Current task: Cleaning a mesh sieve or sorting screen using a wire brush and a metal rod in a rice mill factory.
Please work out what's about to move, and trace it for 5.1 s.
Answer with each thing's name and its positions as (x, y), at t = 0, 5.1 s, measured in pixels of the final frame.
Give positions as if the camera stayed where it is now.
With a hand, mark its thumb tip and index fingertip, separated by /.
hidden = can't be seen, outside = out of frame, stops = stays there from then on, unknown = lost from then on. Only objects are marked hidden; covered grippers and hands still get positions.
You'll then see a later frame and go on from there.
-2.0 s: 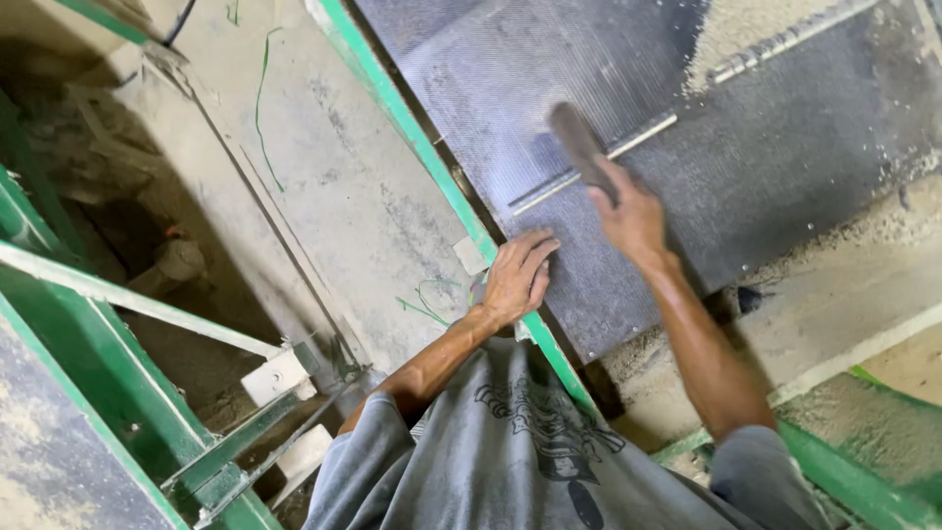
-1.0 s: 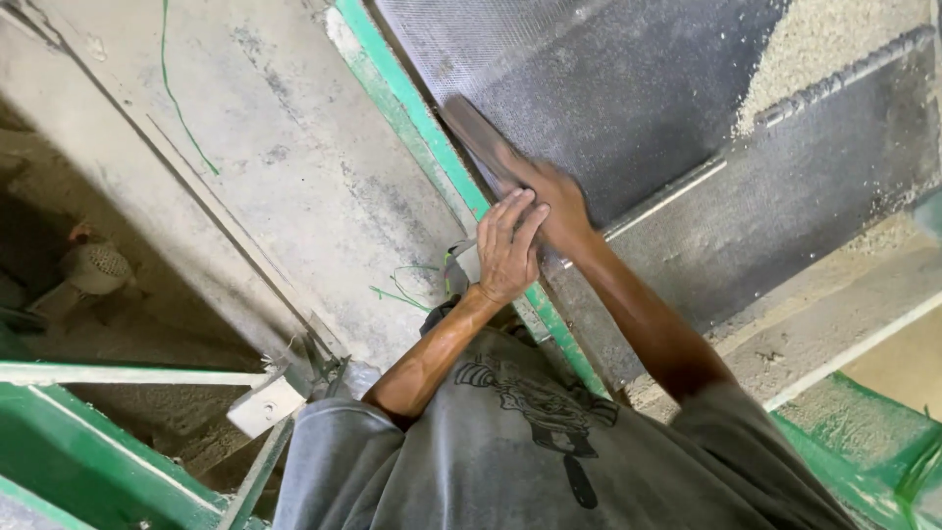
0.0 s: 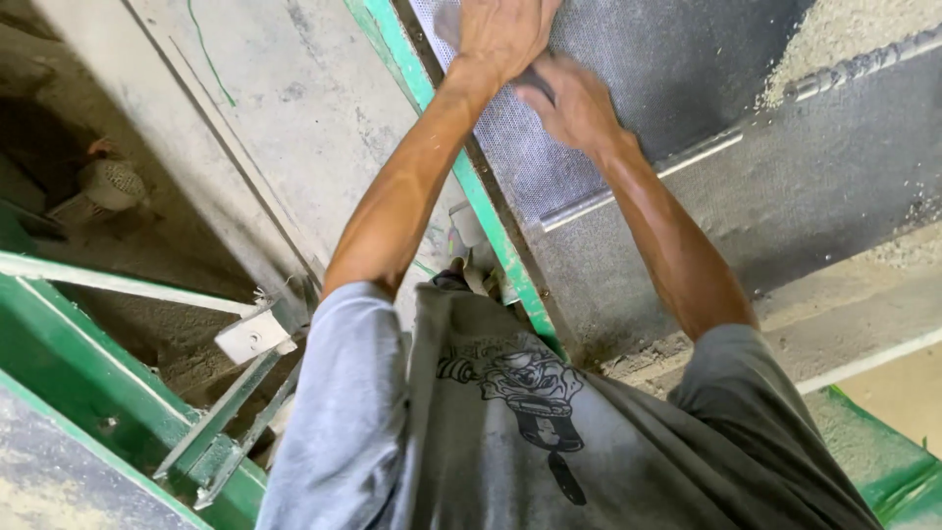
wooden-handled wire brush: (530, 74) (785, 334)
left hand: (556, 4)/(541, 8) (487, 75)/(493, 31)
right hand: (524, 96)/(525, 57) (738, 352)/(765, 349)

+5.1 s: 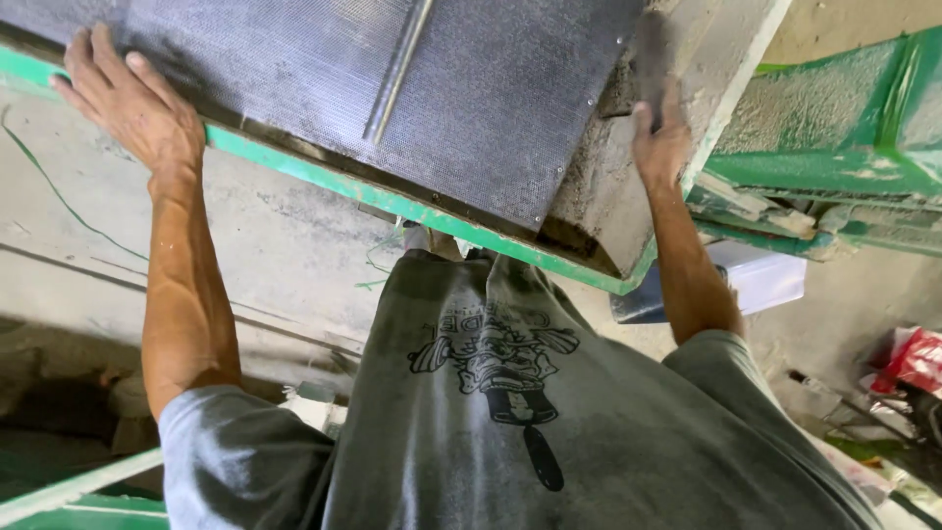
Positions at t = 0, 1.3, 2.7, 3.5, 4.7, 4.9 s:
wooden-handled wire brush: (651, 66) (546, 37) outside outside (612, 108) (598, 138)
left hand: (133, 65)/(107, 28) (136, 28)/(111, 8) (159, 42)/(140, 30) (170, 36)/(170, 33) (184, 62)/(178, 51) (293, 53)/(279, 39)
right hand: (626, 118)/(650, 95) (551, 87)/(574, 44) outside outside (596, 154)/(631, 130) (576, 179)/(601, 173)

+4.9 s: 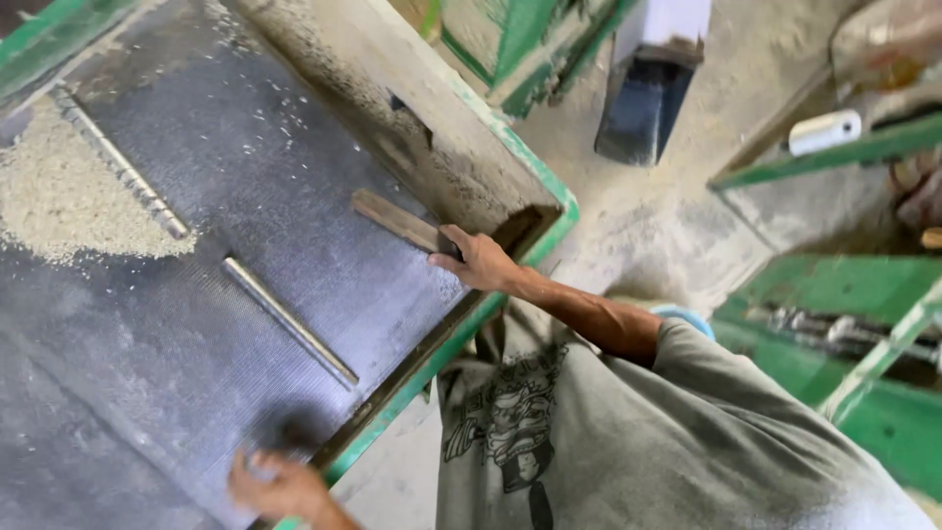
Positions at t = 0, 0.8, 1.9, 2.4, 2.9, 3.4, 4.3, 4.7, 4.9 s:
wooden-handled wire brush: (408, 227) (602, 186) (773, 126) (859, 62) outside outside outside outside outside
left hand: (253, 459)/(244, 458) (572, 185)/(566, 173) (775, 81)/(765, 93) (650, 160)/(649, 172) (745, 64)/(747, 77) outside outside outside outside
right hand: (433, 260)/(442, 226) (618, 232)/(628, 197) (778, 161)/(779, 156) (861, 88)/(867, 95) outside outside outside outside outside

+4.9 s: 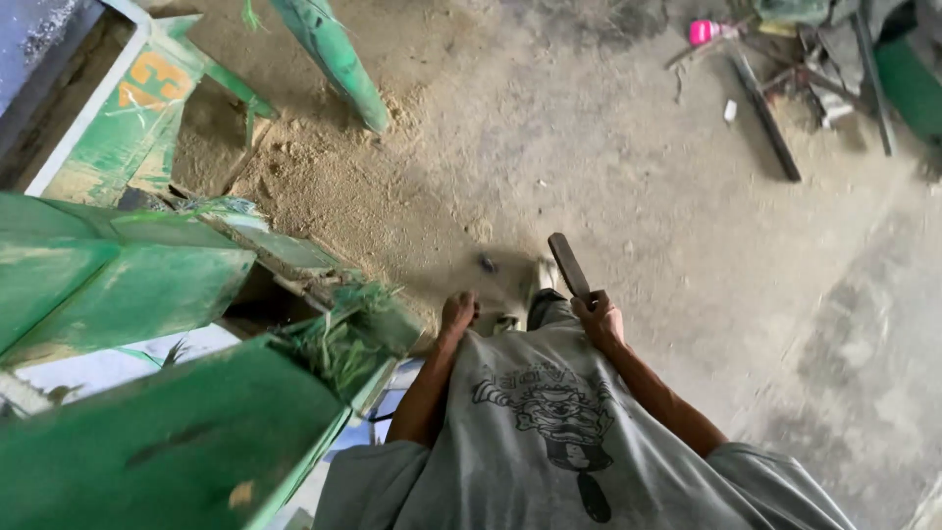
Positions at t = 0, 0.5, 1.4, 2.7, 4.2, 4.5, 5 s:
wooden-handled wire brush: (571, 269) (556, 71) outside outside outside outside outside
left hand: (474, 291)/(477, 301) (464, 209)/(461, 218) outside outside outside outside outside
right hand: (574, 299)/(587, 298) (564, 101)/(580, 100) outside outside outside outside outside

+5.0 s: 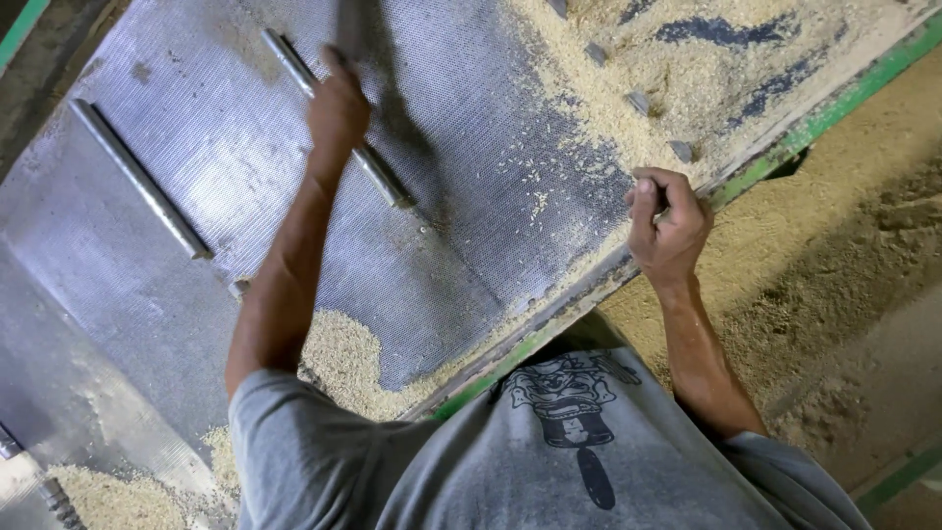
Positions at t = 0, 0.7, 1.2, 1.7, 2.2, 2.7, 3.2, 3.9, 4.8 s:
wooden-handled wire brush: (349, 32) (510, 105) (499, 103) (513, 138) (493, 154) (503, 244) (515, 284) (437, 205) (465, 240)
left hand: (354, 81)/(333, 56) (491, 167)/(478, 128) (491, 158)/(473, 120) (490, 195)/(489, 159) (470, 219)/(464, 182) (464, 293)/(466, 252) (475, 305)/(480, 268) (403, 253)/(404, 220) (451, 283)/(437, 251)
right hand: (648, 178)/(640, 169) (649, 187)/(639, 179) (688, 194)/(676, 180) (698, 198)/(687, 184) (688, 192)/(674, 180) (629, 188)/(624, 166) (547, 262)/(521, 235) (467, 195)/(450, 178) (490, 209)/(470, 192)

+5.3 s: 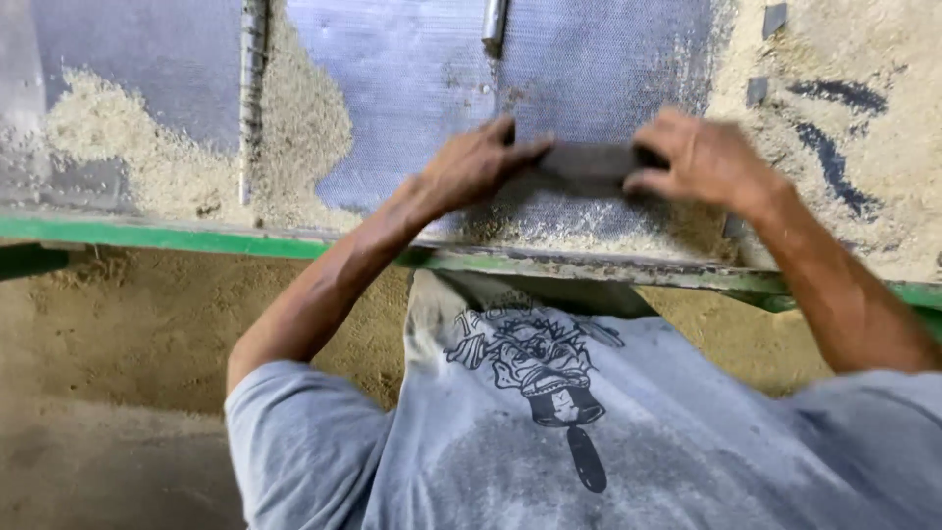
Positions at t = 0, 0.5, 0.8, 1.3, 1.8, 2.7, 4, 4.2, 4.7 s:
wooden-handled wire brush: (586, 165) (536, 118) (581, 122) (630, 81) (607, 105) (578, 94) (582, 154) (552, 144) (567, 133)
left hand: (503, 157)/(548, 139) (473, 190)/(484, 187) (579, 206)/(601, 222) (722, 224)/(712, 192) (734, 141)/(755, 64) (708, 128)/(732, 52) (526, 176)/(500, 118) (507, 160)/(492, 129) (512, 132)/(503, 118)
right hand: (628, 187)/(643, 154) (594, 105)/(633, 39) (583, 155)/(560, 163) (668, 121)/(671, 88) (678, 138)/(642, 81) (662, 150)/(606, 87) (613, 168)/(616, 136) (586, 167)/(598, 139) (597, 166)/(619, 153)

